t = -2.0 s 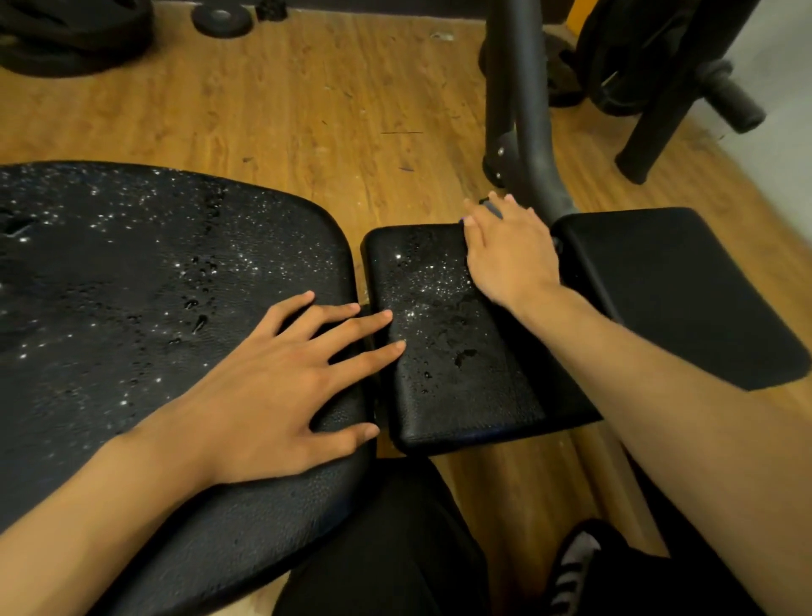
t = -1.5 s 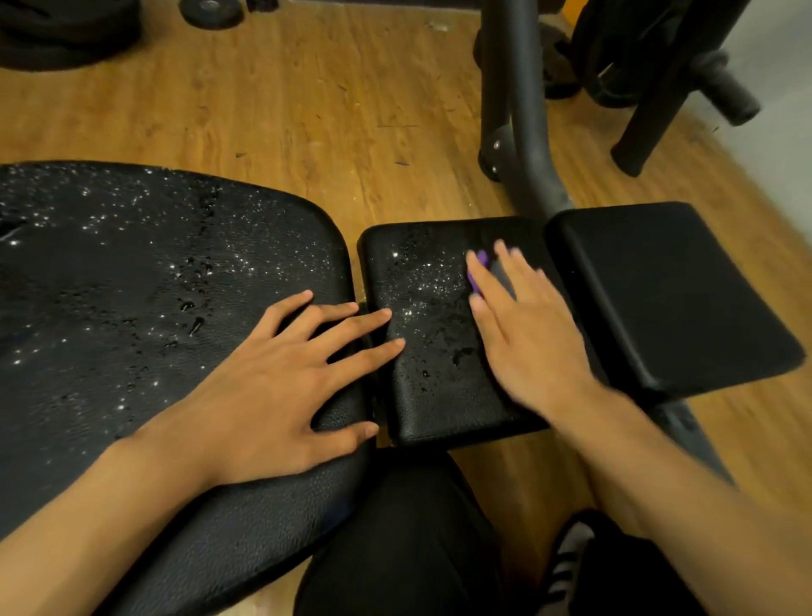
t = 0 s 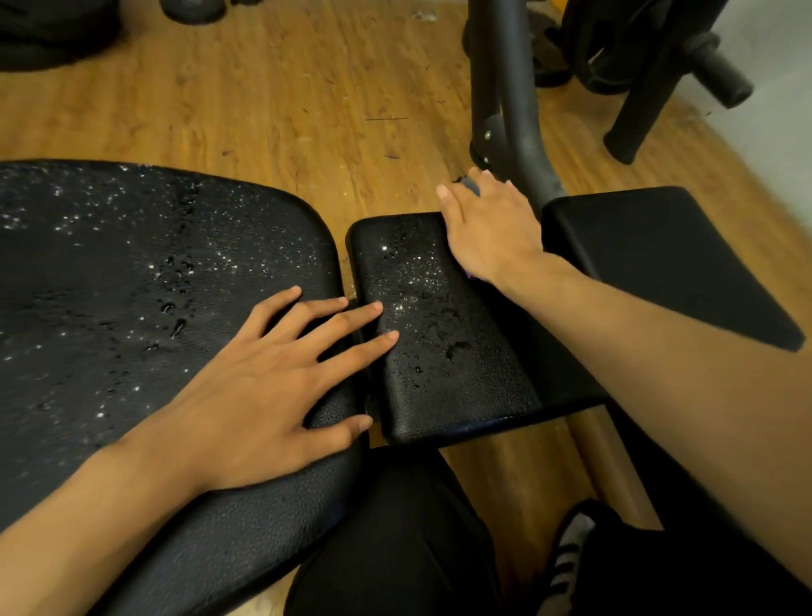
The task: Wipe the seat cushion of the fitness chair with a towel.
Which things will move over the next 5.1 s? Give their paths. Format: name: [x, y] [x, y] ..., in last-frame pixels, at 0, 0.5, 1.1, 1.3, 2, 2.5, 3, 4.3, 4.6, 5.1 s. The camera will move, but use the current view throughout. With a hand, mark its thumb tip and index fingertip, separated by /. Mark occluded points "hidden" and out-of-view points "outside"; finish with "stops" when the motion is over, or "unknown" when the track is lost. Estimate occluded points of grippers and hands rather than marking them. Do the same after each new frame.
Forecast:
purple and grey towel: [477, 207] [510, 234] [431, 216] [438, 234] [447, 280] [420, 242] [466, 308] [462, 237] [447, 318] [492, 357]
right hand: [447, 192]/[447, 185] [483, 214]/[495, 188] [407, 203]/[407, 183] [413, 242]/[416, 211] [417, 309]/[422, 255] [393, 219]/[403, 193] [435, 302]/[447, 254] [416, 217]/[432, 190] [393, 324]/[410, 266] [457, 373]/[460, 315]

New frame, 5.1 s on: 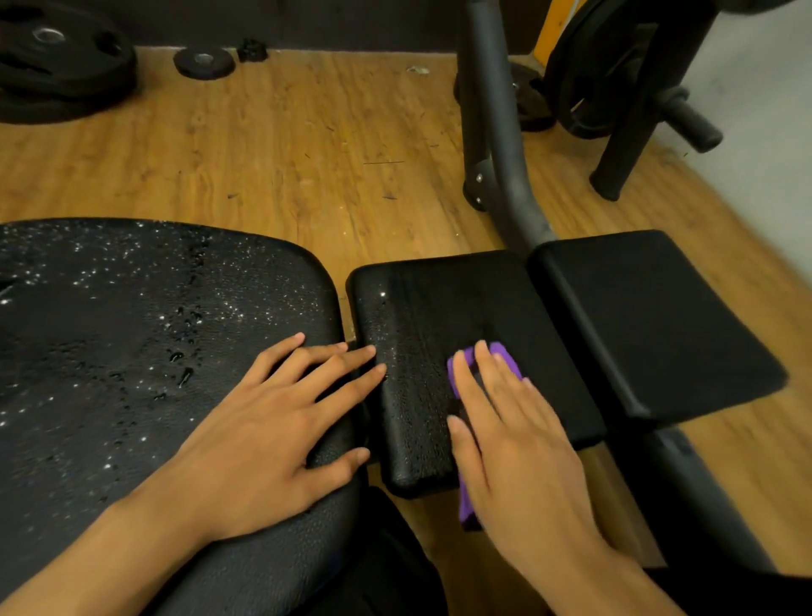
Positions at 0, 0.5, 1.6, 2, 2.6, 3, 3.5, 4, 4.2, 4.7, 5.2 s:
purple and grey towel: [487, 400] [519, 376] [390, 285] [427, 389] [378, 390] [380, 335] [367, 303] [365, 297] [385, 382] [383, 357] [361, 302]
left hand: [366, 449]/[378, 368] [366, 451]/[378, 368] [310, 471]/[297, 387] [315, 467]/[299, 386] [313, 461]/[296, 386] [314, 459]/[300, 385] [311, 459]/[299, 388] [306, 456]/[295, 383] stops
right hand: [454, 417]/[456, 359] [484, 382]/[494, 336] [353, 279]/[357, 242] [384, 428]/[390, 371] [358, 385]/[359, 312] [360, 353]/[356, 297] [354, 303]/[352, 260] [350, 293]/[343, 249] [372, 450]/[357, 376] [369, 398]/[366, 328] [354, 302]/[346, 253]

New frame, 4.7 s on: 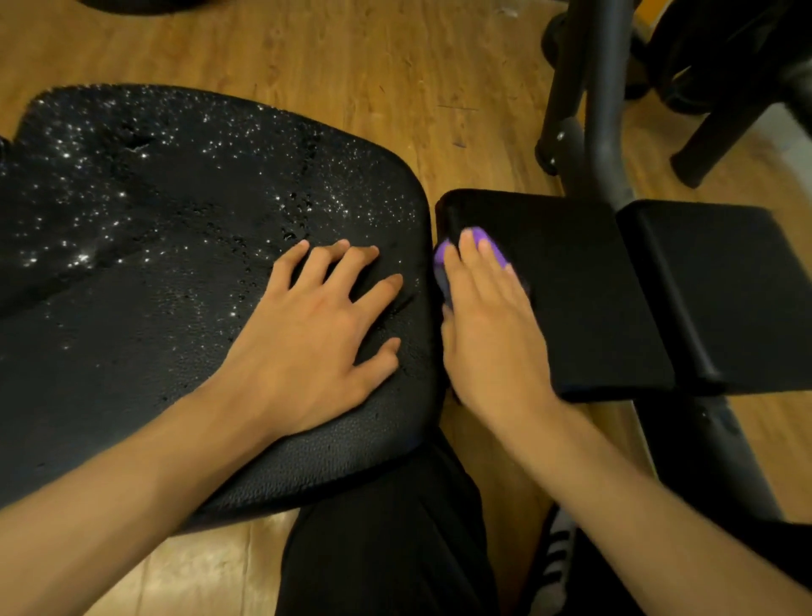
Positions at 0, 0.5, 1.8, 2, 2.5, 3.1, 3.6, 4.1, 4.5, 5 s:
purple and grey towel: [472, 276] [448, 226] [521, 283] [510, 251] [544, 305] [586, 307] [609, 318] [611, 334] [538, 220] [502, 225]
left hand: [392, 344]/[384, 286] [393, 344]/[382, 288] [393, 339]/[385, 281] [393, 337]/[387, 280] [399, 335]/[392, 272] [402, 338]/[394, 271] [403, 339]/[394, 272] [403, 338]/[393, 271] [404, 336]/[393, 271] [410, 338]/[396, 269]
right hand: [452, 311]/[459, 246] [443, 223]/[441, 175] [481, 303]/[495, 255] [473, 257]/[487, 212] [506, 327]/[518, 285] [554, 312]/[566, 276] [577, 317]/[604, 271] [585, 327]/[606, 290] [514, 181]/[527, 193] [463, 200]/[477, 172]

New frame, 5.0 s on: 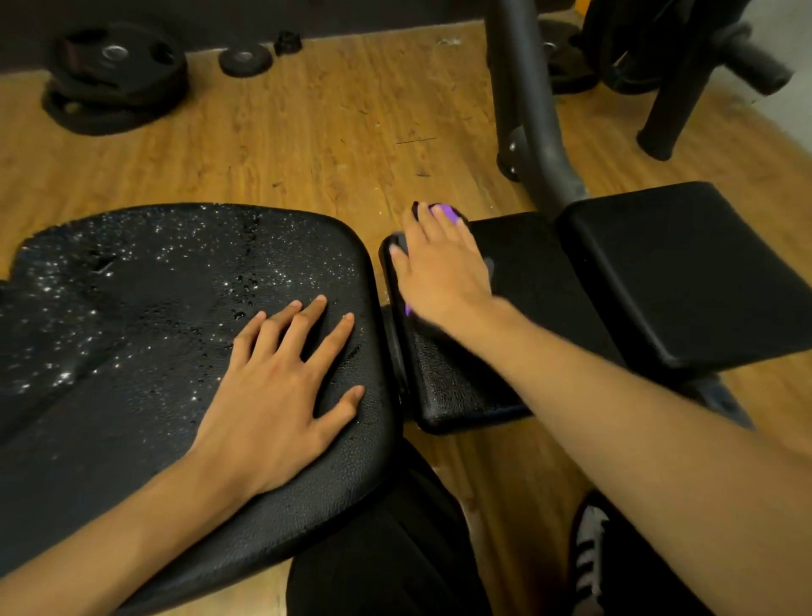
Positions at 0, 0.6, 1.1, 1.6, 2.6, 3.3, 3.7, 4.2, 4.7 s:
purple and grey towel: [443, 257] [417, 264] [521, 239] [518, 235] [523, 237] [460, 239] [507, 232] [519, 238] [515, 241]
left hand: [357, 387]/[343, 323] [362, 390]/[346, 326] [362, 392]/[344, 327] [366, 393]/[344, 325] [373, 396]/[344, 328] [371, 399]/[344, 327] [373, 395]/[350, 324] stops
right hand: [397, 245]/[411, 214] [363, 231]/[380, 236] [462, 198]/[478, 219] [473, 199]/[499, 223] [496, 196]/[504, 227] [396, 213]/[408, 245] [478, 199]/[484, 233] [500, 197]/[502, 233] [489, 201]/[497, 232]

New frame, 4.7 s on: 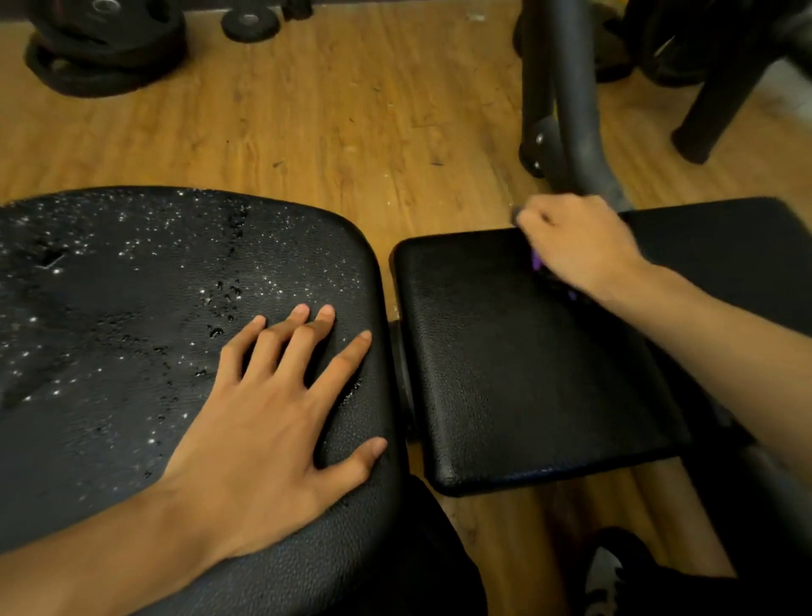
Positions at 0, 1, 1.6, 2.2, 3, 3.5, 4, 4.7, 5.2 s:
purple and grey towel: [553, 257] [524, 264] [557, 257] [567, 259] [598, 295] [581, 244] [581, 238] [542, 272] [531, 294]
left hand: [374, 438]/[352, 346] [369, 437]/[358, 342] [368, 435]/[359, 339] [369, 433]/[361, 338] [370, 429]/[358, 339] [372, 428]/[362, 339] [373, 429]/[361, 335] [369, 422]/[361, 334] [368, 422]/[365, 329]
right hand: [526, 206]/[531, 244] [485, 213]/[493, 249] [536, 205]/[531, 238] [544, 215]/[539, 239] [573, 308]/[586, 263] [492, 208]/[496, 225] [482, 215]/[493, 236] [468, 276]/[476, 246] [454, 290]/[486, 267]

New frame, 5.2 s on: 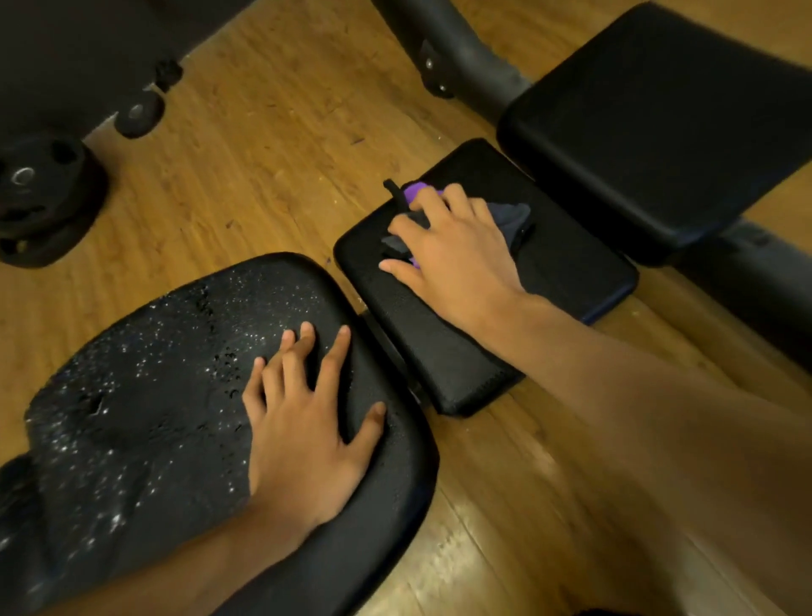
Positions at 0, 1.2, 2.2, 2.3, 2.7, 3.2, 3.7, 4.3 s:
purple and grey towel: [454, 226] outside [370, 565] [416, 472] [357, 570] outside [403, 512] [384, 550]
left hand: [374, 396]/[339, 329] outside/[260, 607] outside/[259, 600] outside/[259, 601] outside/[258, 603] outside/[251, 608] outside/[260, 590] outside/[260, 590]
right hand: [390, 259]/[409, 225] outside/[403, 573] [361, 574]/[419, 526] [419, 482]/[449, 435] [351, 576]/[410, 532] outside [386, 527]/[447, 490] [363, 567]/[430, 528]

